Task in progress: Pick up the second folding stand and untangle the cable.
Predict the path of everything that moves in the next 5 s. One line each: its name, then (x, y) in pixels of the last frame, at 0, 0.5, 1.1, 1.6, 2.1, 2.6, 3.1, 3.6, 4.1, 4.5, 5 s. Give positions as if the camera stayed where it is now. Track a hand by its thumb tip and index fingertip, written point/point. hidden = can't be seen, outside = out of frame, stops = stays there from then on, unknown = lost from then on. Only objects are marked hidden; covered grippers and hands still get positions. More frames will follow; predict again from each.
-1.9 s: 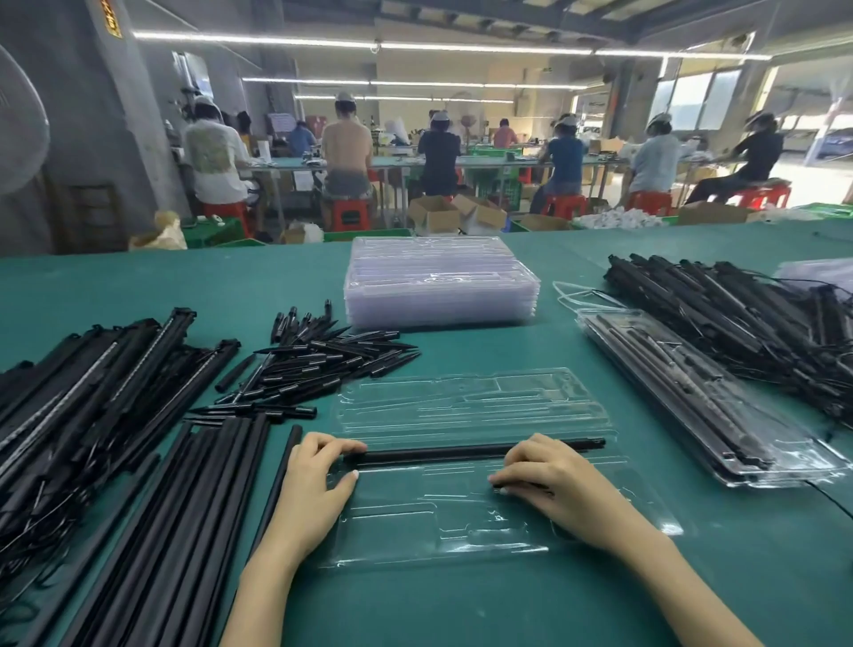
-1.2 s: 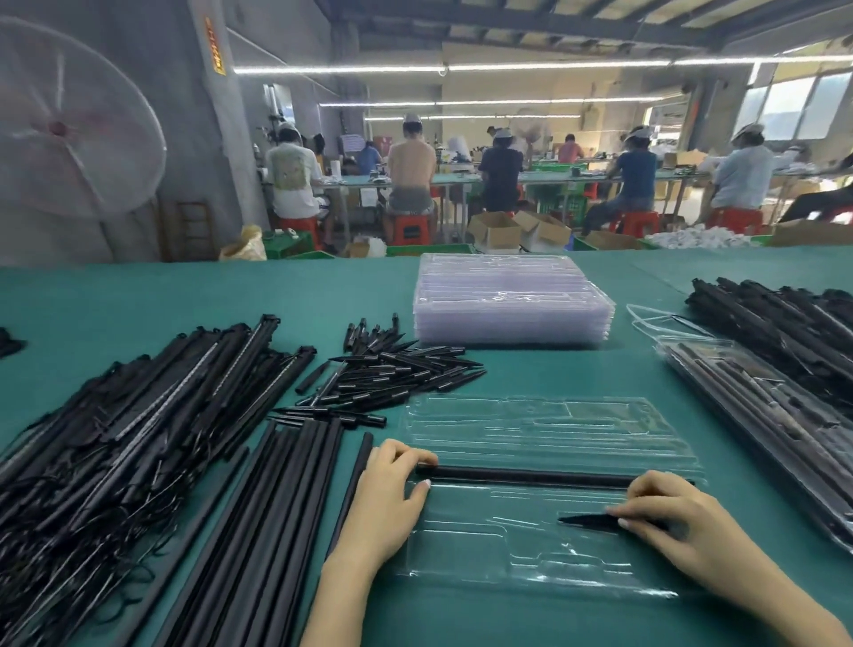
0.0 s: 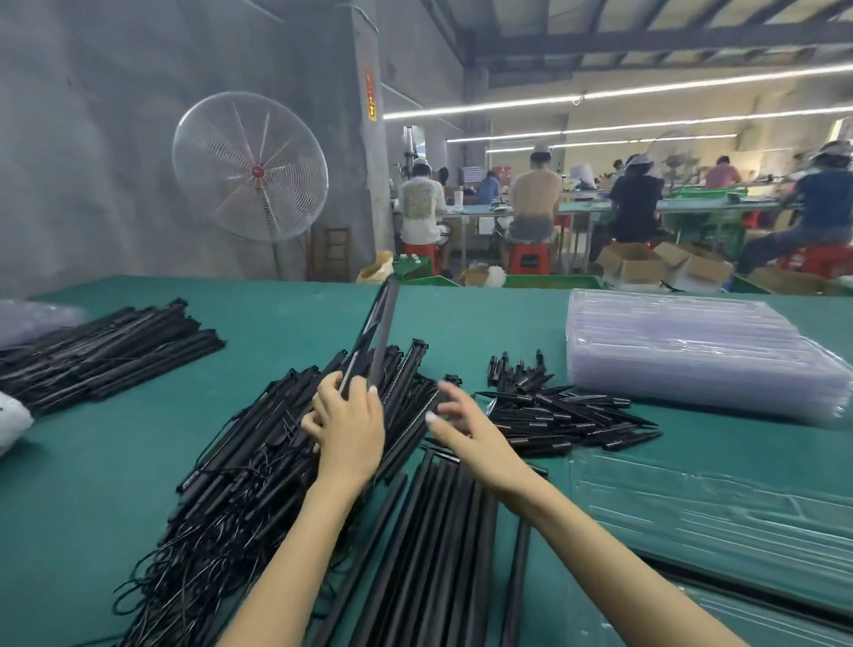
black folding stand with cable: (361, 364) (436, 379) (467, 407) (411, 413) (360, 466) (363, 421) (322, 493) (498, 412) (813, 353) outside outside
left hand: (365, 386)/(370, 397) (431, 437)/(428, 423) (311, 529)/(288, 575) (364, 255)/(371, 278) (319, 339)/(313, 359) (230, 620)/outside (144, 533)/(155, 588) (297, 223)/(311, 257) (563, 153)/(600, 156) (786, 635)/outside outside
right hand: (423, 415)/(428, 382) (430, 370)/(434, 362) (499, 362)/(506, 353) (376, 365)/(360, 367) (316, 424)/(327, 423) (330, 383)/(334, 381) (269, 473)/(269, 477) (447, 322)/(452, 344) (741, 363)/(789, 329) outside outside

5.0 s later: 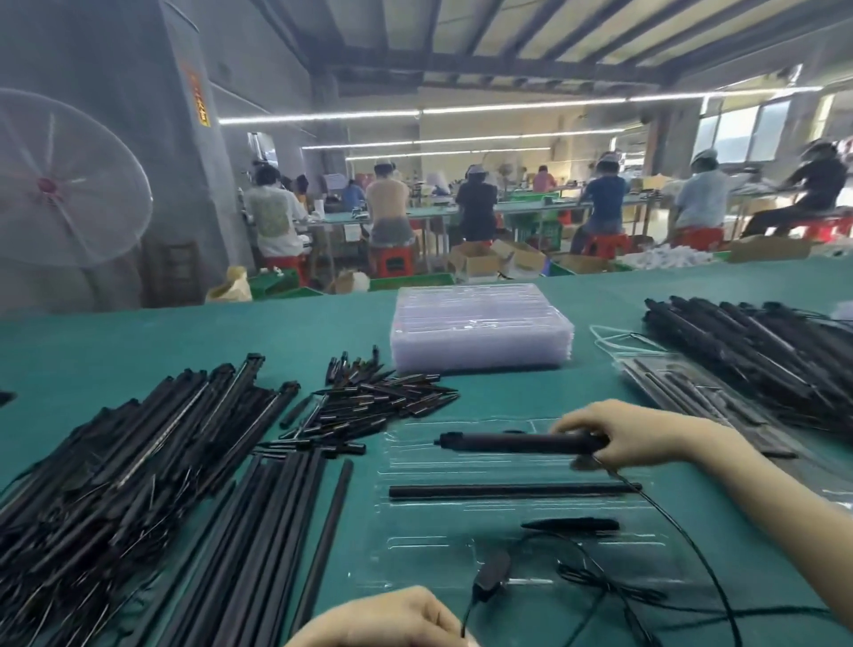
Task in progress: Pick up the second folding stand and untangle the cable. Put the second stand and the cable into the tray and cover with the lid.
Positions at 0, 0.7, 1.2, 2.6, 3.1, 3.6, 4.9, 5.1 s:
black folding stand with cable: (546, 443) (503, 469) (488, 438) (515, 483) (506, 499) (510, 502) (510, 513) (509, 514)
left hand: (495, 641)/outside (469, 484)/(444, 476) (439, 480)/(432, 480) (428, 500)/(443, 487) (463, 518)/(449, 504) (460, 521)/(448, 508) (457, 499)/(484, 481) (453, 499)/(480, 478)
right hand: (577, 464)/(551, 454) (549, 456)/(537, 445) (552, 477)/(581, 421) (647, 458)/(645, 459) (646, 471)/(649, 436) (679, 540)/(649, 541) (605, 518)/(578, 484) (659, 465)/(640, 454)

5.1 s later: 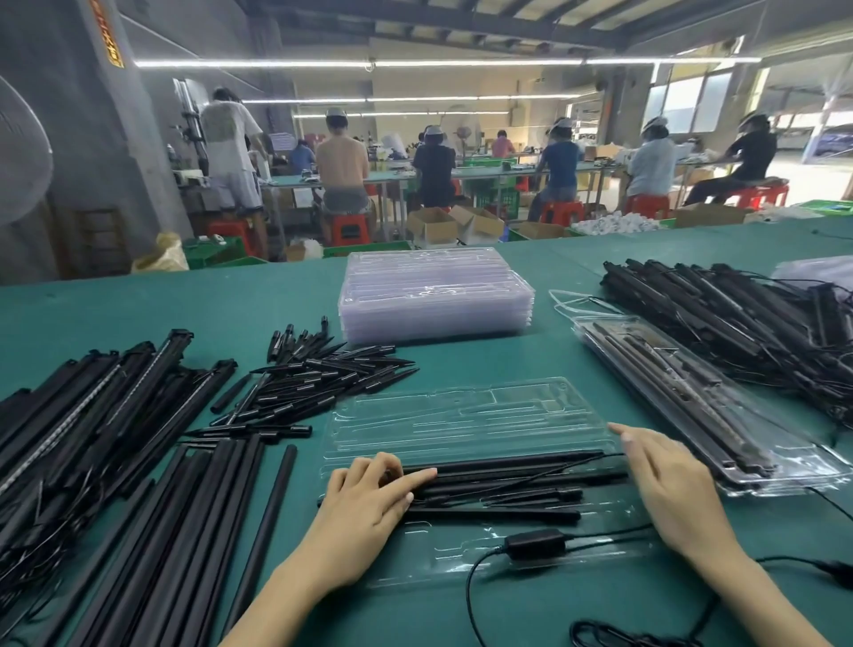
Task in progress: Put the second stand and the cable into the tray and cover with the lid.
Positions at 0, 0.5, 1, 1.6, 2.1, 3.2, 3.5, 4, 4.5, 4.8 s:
black folding stand with cable: (469, 495) (439, 494) (421, 496) (419, 498) (411, 503) stops
clear plastic clamshell tray: (473, 474) (438, 474) (423, 482) stops
left hand: (408, 483)/(438, 458) (387, 494)/(400, 471) (393, 479)/(398, 451) (509, 563)/(495, 532) (475, 597)/(482, 575) (104, 385)/(172, 362) (209, 524)/(275, 482) (409, 516)/(418, 500) (442, 552)/(459, 538) (437, 547)/(454, 535)
right hand: (624, 433)/(604, 422) (575, 452)/(561, 442) (589, 463)/(580, 451) (617, 473)/(616, 444) (613, 483)/(601, 483) (604, 477)/(583, 475) (581, 492)/(567, 490) (580, 496)/(562, 482) stops

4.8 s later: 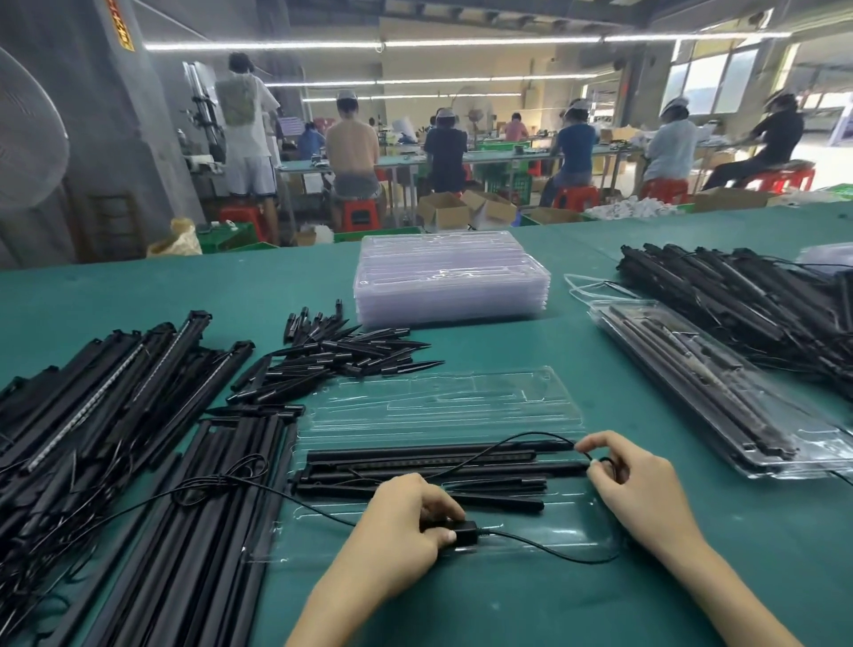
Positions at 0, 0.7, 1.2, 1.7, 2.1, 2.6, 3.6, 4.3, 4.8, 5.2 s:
left hand: (456, 521)/(472, 510) (479, 597)/(480, 536) (473, 595)/(459, 560) (464, 536)/(457, 521) (463, 525)/(465, 517) (450, 529)/(469, 505) (434, 518)/(483, 510) (495, 524)/(486, 489) (604, 495)/(591, 431) (579, 424)/(567, 372)
right hand: (596, 473)/(580, 461) (596, 472)/(577, 464) (595, 473)/(577, 468) (606, 451)/(590, 446) (594, 465)/(578, 463) (593, 466)/(576, 466) (592, 465)/(576, 466) (615, 430)/(592, 429) (611, 457)/(600, 432) (603, 447)/(640, 468)

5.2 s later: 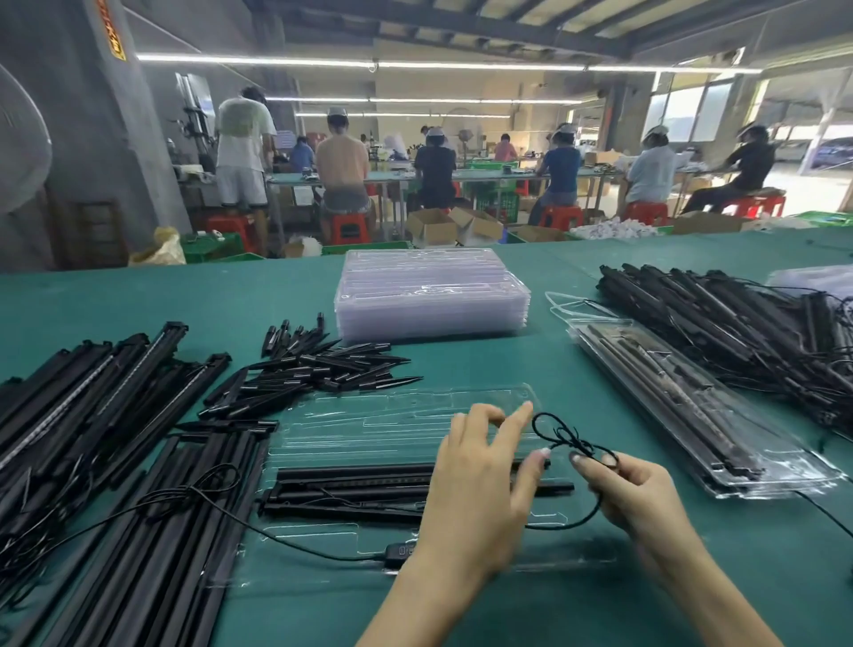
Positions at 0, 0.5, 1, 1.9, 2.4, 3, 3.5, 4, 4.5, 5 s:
left hand: (546, 443)/(537, 391) (581, 503)/(566, 412) (566, 472)/(542, 388) (562, 515)/(550, 431) (548, 559)/(546, 445) (511, 517)/(516, 494) (523, 525)/(537, 512) (475, 521)/(488, 508) (513, 549)/(523, 461) (510, 547)/(535, 525)
right hand: (572, 466)/(609, 488) (570, 436)/(565, 430) (618, 442)/(564, 406) (551, 485)/(542, 487) (535, 520)/(532, 525) (549, 572)/(507, 506) (544, 503)/(514, 455) (509, 523)/(472, 499) (498, 552)/(505, 512) (539, 560)/(515, 505)

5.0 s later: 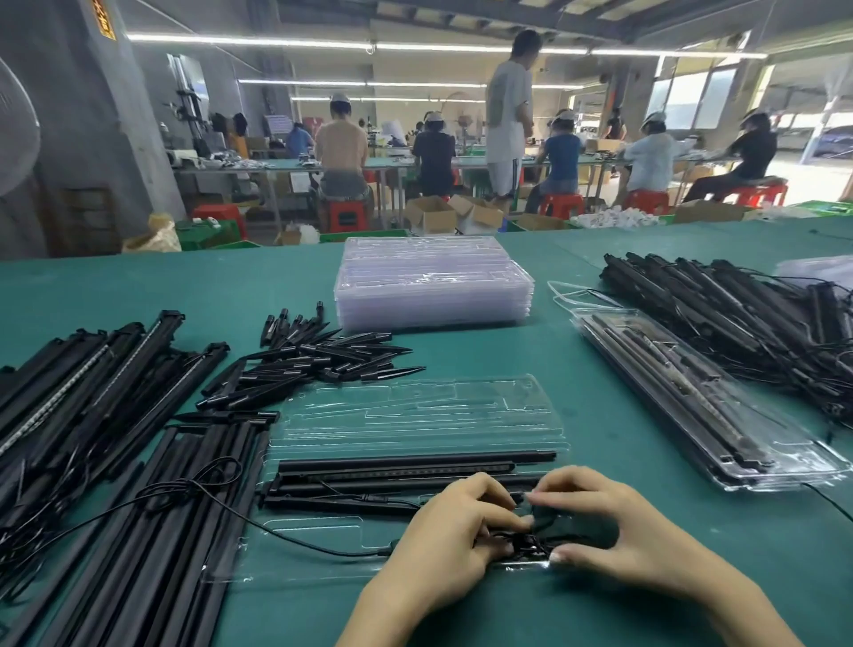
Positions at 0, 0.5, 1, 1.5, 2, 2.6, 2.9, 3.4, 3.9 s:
black folding stand with cable: (404, 487) (406, 486) (410, 495) (412, 494) (426, 497) stops
clear plastic clamshell tray: (416, 471) (416, 471) (422, 473) (424, 474) (438, 477) stops
left hand: (517, 540)/(542, 518) (549, 588)/(531, 561) (201, 489)/(210, 471) (172, 512)/(167, 512) (400, 568)/(417, 530) (455, 492)/(467, 485) (476, 488)/(461, 486) (464, 447)/(456, 448) (474, 469)/(474, 454)
right hand: (547, 554)/(522, 498) (537, 544)/(545, 538) (545, 558)/(567, 565) (556, 571)/(564, 568) (569, 561)/(591, 573) (565, 554)/(581, 564) (573, 540)/(566, 534) (612, 486)/(584, 477) (615, 530)/(586, 483)

